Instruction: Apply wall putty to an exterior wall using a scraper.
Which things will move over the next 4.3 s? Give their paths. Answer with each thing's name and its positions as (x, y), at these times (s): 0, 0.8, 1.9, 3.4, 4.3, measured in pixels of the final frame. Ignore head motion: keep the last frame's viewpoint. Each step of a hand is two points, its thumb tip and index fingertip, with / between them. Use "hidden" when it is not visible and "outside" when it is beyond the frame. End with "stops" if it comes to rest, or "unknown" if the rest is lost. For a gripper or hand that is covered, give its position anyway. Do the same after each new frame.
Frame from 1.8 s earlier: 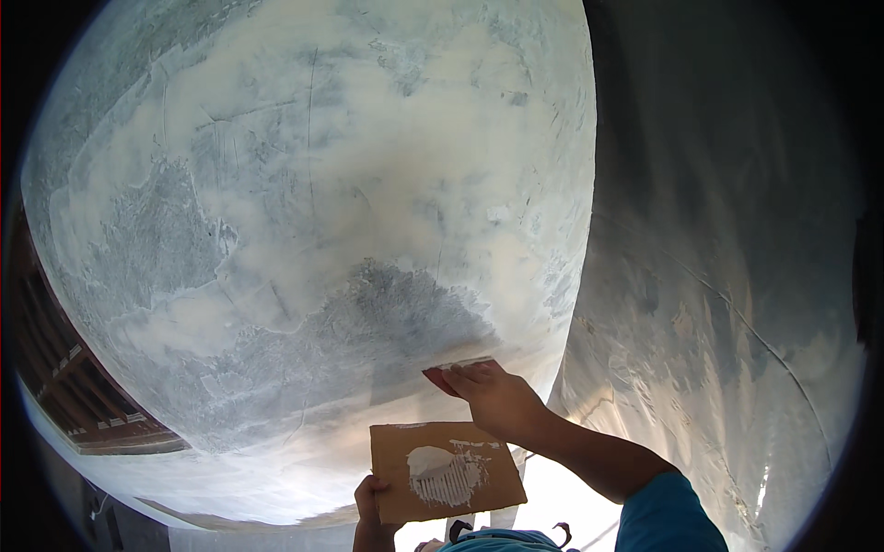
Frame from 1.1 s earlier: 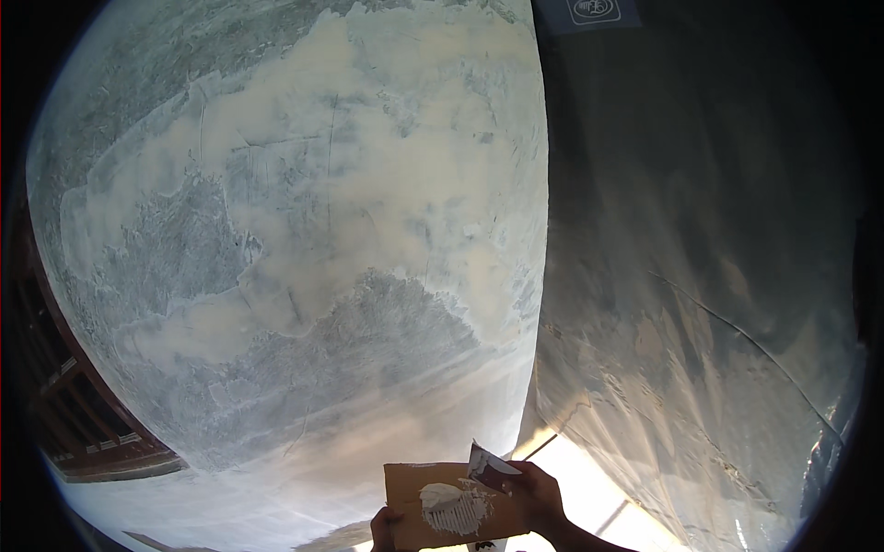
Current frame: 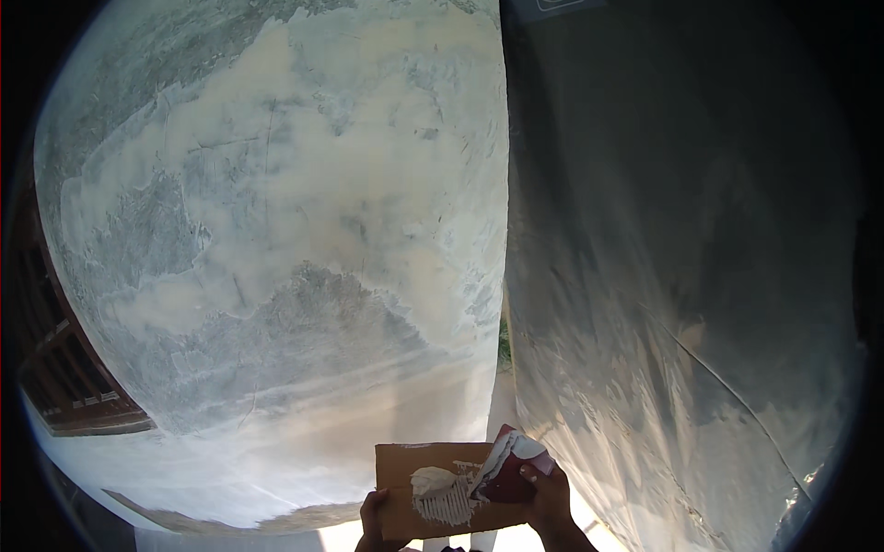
red putty scraper: (510, 466) (502, 429) (492, 435) (475, 439) (495, 312)
cardboard palette with putty: (449, 490) (462, 458) (466, 456) (452, 449) (422, 485)
left hand: (375, 492)/(404, 481) (384, 464)/(416, 445) (387, 458)/(418, 436) (383, 462)/(407, 440) (363, 493)/(383, 478)
right hand: (516, 470)/(517, 452) (523, 430)/(507, 420) (517, 436)/(498, 421) (501, 441)/(488, 429) (501, 321)/(491, 306)

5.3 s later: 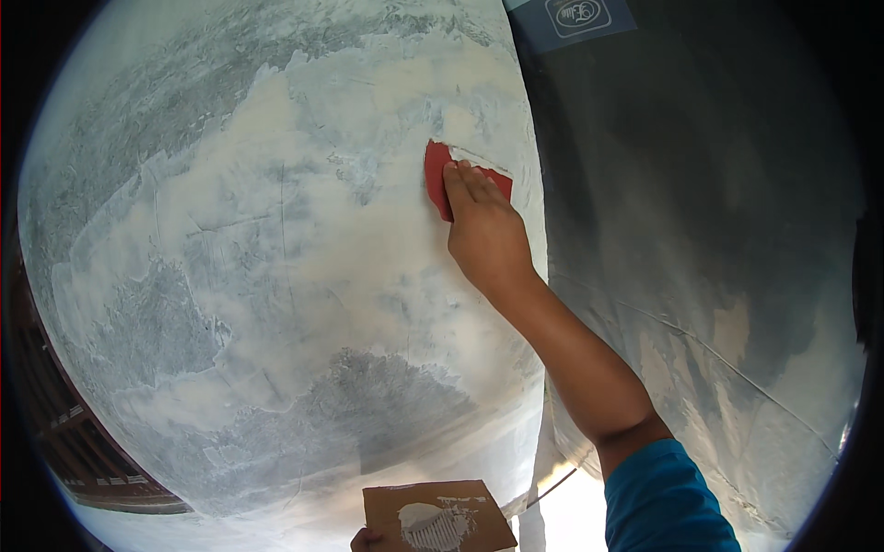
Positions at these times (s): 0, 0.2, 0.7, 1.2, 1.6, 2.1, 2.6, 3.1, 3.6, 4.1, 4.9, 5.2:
red putty scraper: (463, 179) (479, 151) (477, 128) (474, 144) (475, 115) (462, 95) (486, 125) (465, 215) (396, 324) (380, 363) (460, 124) (432, 381)
right hand: (470, 201)/(456, 165) (497, 181)/(478, 149) (501, 159)/(483, 122) (476, 182)/(464, 140) (490, 150)/(479, 113) (486, 141)/(467, 101) (510, 167)/(486, 127) (507, 247)/(471, 212) (428, 323)/(397, 284) (382, 369)/(367, 337) (484, 165)/(451, 135) (449, 394)/(423, 372)

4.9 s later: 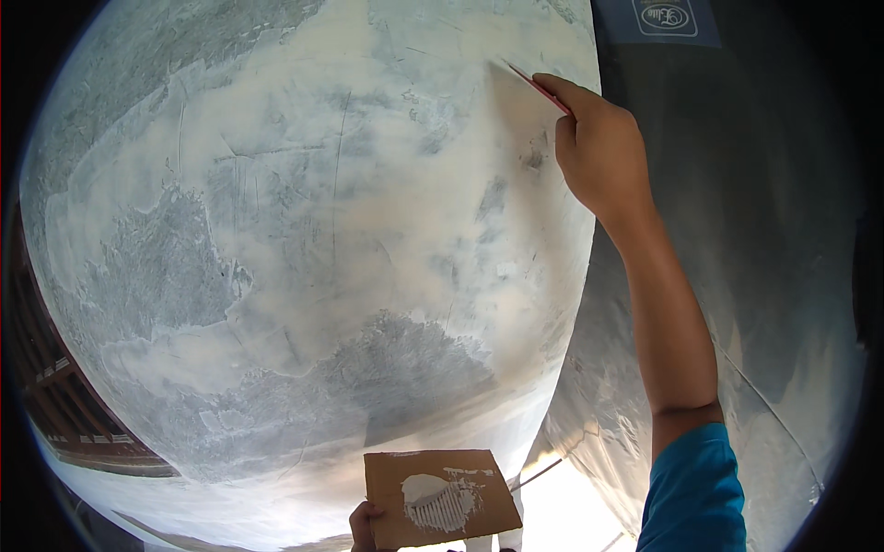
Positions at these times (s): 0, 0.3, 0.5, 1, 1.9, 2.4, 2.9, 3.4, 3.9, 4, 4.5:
red putty scraper: (540, 90) (461, 355) (505, 258) (506, 283) (584, 129) (534, 328) (530, 61) (516, 218) (510, 344) (572, 268) (501, 429)
cardboard palette with putty: (439, 497) (442, 494) (437, 494) (445, 491) (459, 484) (478, 474) (471, 479) (464, 487) (447, 492) stops
left hand: (367, 502)/(391, 484) (371, 504)/(395, 485) (365, 507)/(388, 490) (374, 499)/(396, 482) (378, 494)/(402, 476) (414, 484)/(438, 464) (402, 494)/(422, 475) (401, 500)/(426, 480) (382, 505)/(408, 483) stops
right hand: (557, 136)/(528, 98) (477, 370)/(453, 344) (548, 274)/(515, 244) (537, 279)/(510, 250) (618, 154)/(591, 128) (551, 339)/(533, 312) (567, 87)/(539, 64) (553, 246)/(534, 213) (534, 355)/(518, 330) (577, 295)/(564, 264) (517, 442)/(503, 425)

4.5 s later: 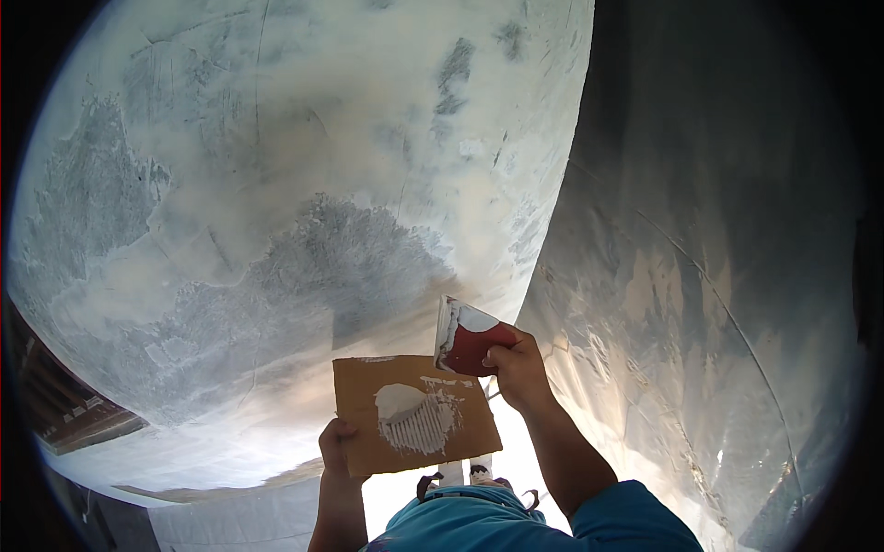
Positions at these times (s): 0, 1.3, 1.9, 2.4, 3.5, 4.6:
red putty scraper: (471, 339) (519, 419) (535, 406) (540, 398) (545, 399) (424, 456)
cardboard palette with putty: (413, 413) (495, 473) (513, 472) (520, 471) (451, 461) (378, 518)
left hand: (343, 425)/(372, 402) (416, 518)/(450, 486) (446, 530)/(485, 487) (451, 523)/(480, 504) (404, 499)/(412, 477) (343, 550)/(365, 512)
right hand: (489, 356)/(473, 335) (542, 430)/(518, 418) (567, 400)/(533, 403) (562, 395)/(532, 401) (558, 408)/(563, 396) (436, 452)/(437, 430)

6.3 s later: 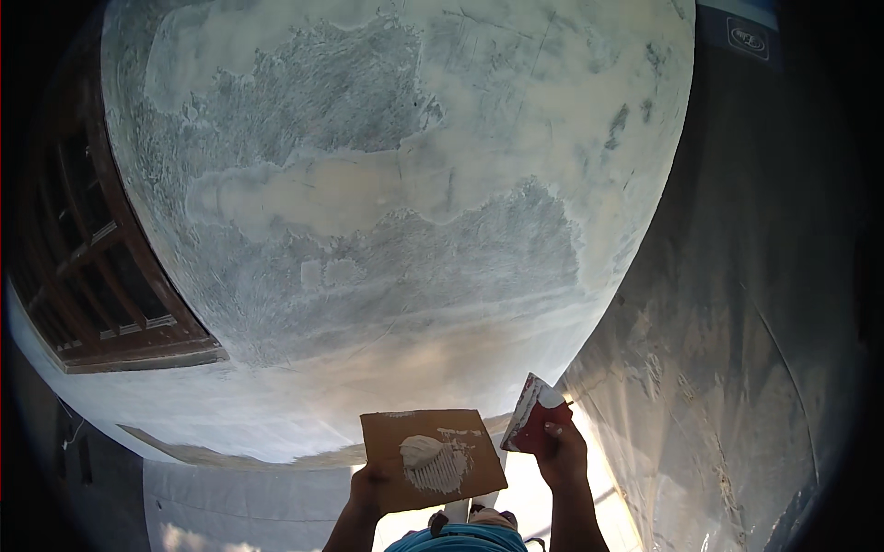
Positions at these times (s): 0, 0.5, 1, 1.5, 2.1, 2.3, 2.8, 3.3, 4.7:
red putty scraper: (537, 417) (511, 368) (476, 268) (414, 116) (418, 159) (404, 190) (449, 148) (460, 125) (449, 122)
cardboard palette with putty: (431, 458) (404, 426) (347, 408) (355, 415) (364, 409) (360, 406) (358, 411) (366, 413) (393, 414)
left hand: (383, 471)/(403, 451) (348, 460)/(366, 432) (275, 422)/(303, 396) (277, 414)/(311, 393) (284, 411)/(314, 390) (283, 408)/(312, 386) (283, 414)/(313, 391) (289, 415)/(319, 392) (324, 421)/(352, 399)
right hand: (550, 426)/(544, 399) (521, 380)/(513, 353) (493, 284)/(492, 258) (413, 160)/(420, 112) (418, 199)/(416, 147) (424, 220)/(421, 164) (460, 194)/(459, 132) (449, 183)/(455, 123) (463, 179)/(452, 116)

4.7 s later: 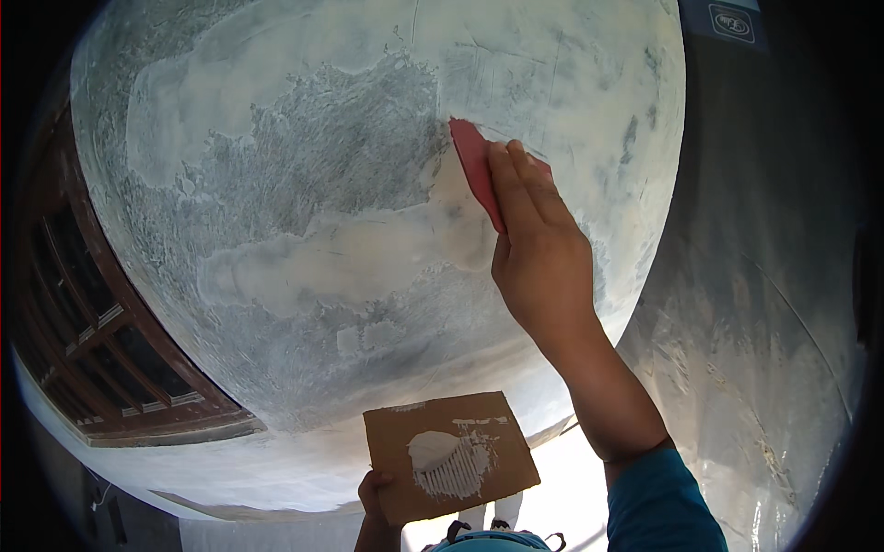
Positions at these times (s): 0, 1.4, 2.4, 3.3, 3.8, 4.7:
red putty scraper: (489, 167) (464, 286) (432, 355) (474, 216) (515, 412) (499, 502)
cardboard palette with putty: (449, 457) (466, 453) (469, 455) (467, 457) (465, 471) (433, 513)
left hand: (380, 475)/(405, 448) (404, 476)/(423, 450) (408, 475)/(429, 450) (407, 481)/(426, 454) (412, 492)/(427, 466) (378, 528)/(402, 519)
right hand: (510, 226)/(493, 161) (484, 316)/(457, 267) (442, 383)/(423, 346) (474, 259)/(456, 212) (531, 433)/(518, 410) (503, 514)/(502, 498)

